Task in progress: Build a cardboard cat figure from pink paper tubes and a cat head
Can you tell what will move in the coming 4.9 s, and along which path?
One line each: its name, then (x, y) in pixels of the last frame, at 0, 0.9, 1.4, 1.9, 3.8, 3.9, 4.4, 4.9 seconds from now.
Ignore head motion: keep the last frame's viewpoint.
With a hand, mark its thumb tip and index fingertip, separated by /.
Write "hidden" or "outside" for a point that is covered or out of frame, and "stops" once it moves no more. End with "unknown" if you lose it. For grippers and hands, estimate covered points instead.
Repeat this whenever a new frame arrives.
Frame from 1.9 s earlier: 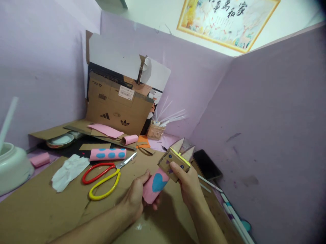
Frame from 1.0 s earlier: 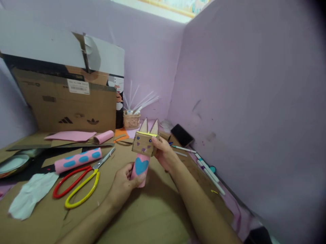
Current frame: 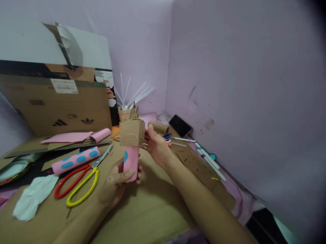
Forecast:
cardboard cat figure with pink tube body: (131, 144) (103, 133) (110, 134) (114, 134) (120, 136) (120, 137) (124, 140) (126, 146)
colorful patterned hot glue gun: (169, 143) (148, 132) (145, 138) (134, 155) hidden (148, 151) (150, 158) (150, 158)
left hand: (136, 169)/(138, 158) (114, 154)/(113, 153) (118, 155)/(116, 153) (121, 157)/(118, 155) (124, 160)/(120, 159) (125, 161)/(120, 160) (129, 166)/(126, 162) (133, 169)/(129, 163)
right hand: (149, 124)/(134, 129) (150, 137)/(154, 141) (139, 153)/(142, 151) (140, 158)/(135, 146) unknown

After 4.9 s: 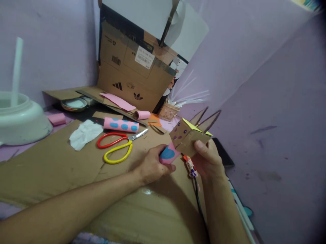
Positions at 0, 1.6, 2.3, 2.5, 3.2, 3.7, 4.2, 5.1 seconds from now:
cardboard cat figure with pink tube body: (184, 142) (184, 147) (181, 149) stops
left hand: (177, 167)/(173, 158) (165, 167)/(172, 146) (180, 151)/(177, 129) (179, 149)/(178, 129) (181, 149)/(184, 132) (181, 149)/(182, 132) (182, 148)/(180, 129) (182, 149)/(179, 130)
right hand: (194, 140)/(189, 121) (188, 148)/(195, 123) (181, 170)/(182, 138) (166, 169)/(169, 153) (162, 167)/(167, 161) (161, 166)/(165, 160) (161, 164)/(162, 158) (161, 163)/(161, 157)

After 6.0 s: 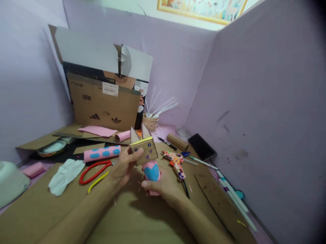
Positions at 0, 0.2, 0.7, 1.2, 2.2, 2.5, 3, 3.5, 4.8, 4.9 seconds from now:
cardboard cat figure with pink tube body: (147, 160) (145, 162) (145, 164) (146, 165) (153, 158) (152, 158) (152, 163) (153, 164) (148, 163) (147, 162)
left hand: (145, 148)/(147, 143) (148, 151)/(148, 145) (150, 155)/(149, 146) (150, 157)/(151, 148) (149, 153)/(150, 144) (148, 153)/(149, 143) (146, 156)/(148, 145) (150, 162)/(150, 149) (142, 155)/(146, 146) (143, 153)/(147, 146)
right hand: (139, 187)/(146, 178) (136, 192)/(141, 182) (136, 191)/(142, 182) (136, 192)/(141, 181) (141, 185)/(147, 179) (140, 185)/(145, 180) (168, 155)/(164, 154) (165, 159)/(163, 153) (161, 159)/(160, 155) (162, 159)/(160, 155)

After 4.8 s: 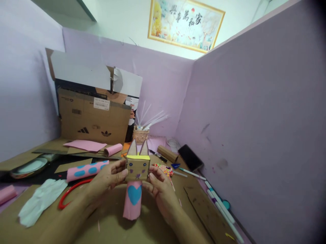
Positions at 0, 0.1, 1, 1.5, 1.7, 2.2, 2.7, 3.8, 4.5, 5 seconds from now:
cardboard cat figure with pink tube body: (137, 178) (136, 177) (137, 178) (133, 172) (131, 170) (127, 167) (125, 166) stops
colorful patterned hot glue gun: (165, 170) (165, 170) (165, 170) (162, 178) (162, 174) (169, 157) (155, 166) (155, 168) stops
left hand: (131, 170)/(135, 160) (131, 168)/(136, 161) (132, 171)/(135, 163) (126, 163)/(130, 158) (123, 161)/(127, 157) (120, 159)/(124, 153) (119, 159)/(122, 153) stops
right hand: (149, 174)/(148, 170) (150, 173)/(149, 169) (150, 177)/(147, 172) (163, 167)/(167, 173) (161, 178)/(168, 181) (162, 168)/(164, 166) (153, 177)/(151, 168) (153, 179)/(152, 177) (153, 179)/(152, 175) (152, 180)/(152, 178)

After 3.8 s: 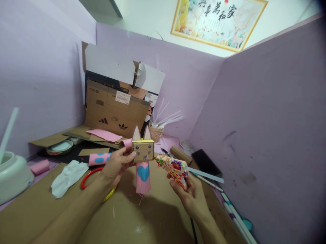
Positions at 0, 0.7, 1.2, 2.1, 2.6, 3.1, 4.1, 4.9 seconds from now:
cardboard cat figure with pink tube body: (143, 160) (144, 161) (143, 160) (144, 162) (144, 162) (143, 160) (149, 165) (158, 178)
colorful patterned hot glue gun: (174, 168) (175, 168) (174, 169) (175, 168) (176, 168) (179, 165) (172, 179) (176, 195)
left hand: (138, 153)/(140, 147) (138, 153)/(140, 147) (138, 153)/(139, 147) (139, 153)/(141, 147) (140, 154)/(142, 147) (138, 152)/(140, 147) (144, 158)/(147, 150) (153, 170)/(156, 162)
right hand: (170, 179)/(169, 176) (171, 178)/(169, 174) (170, 180)/(169, 177) (171, 179)/(170, 177) (171, 178)/(171, 176) (173, 174)/(173, 169) (170, 182)/(180, 192) (169, 176)/(171, 174)

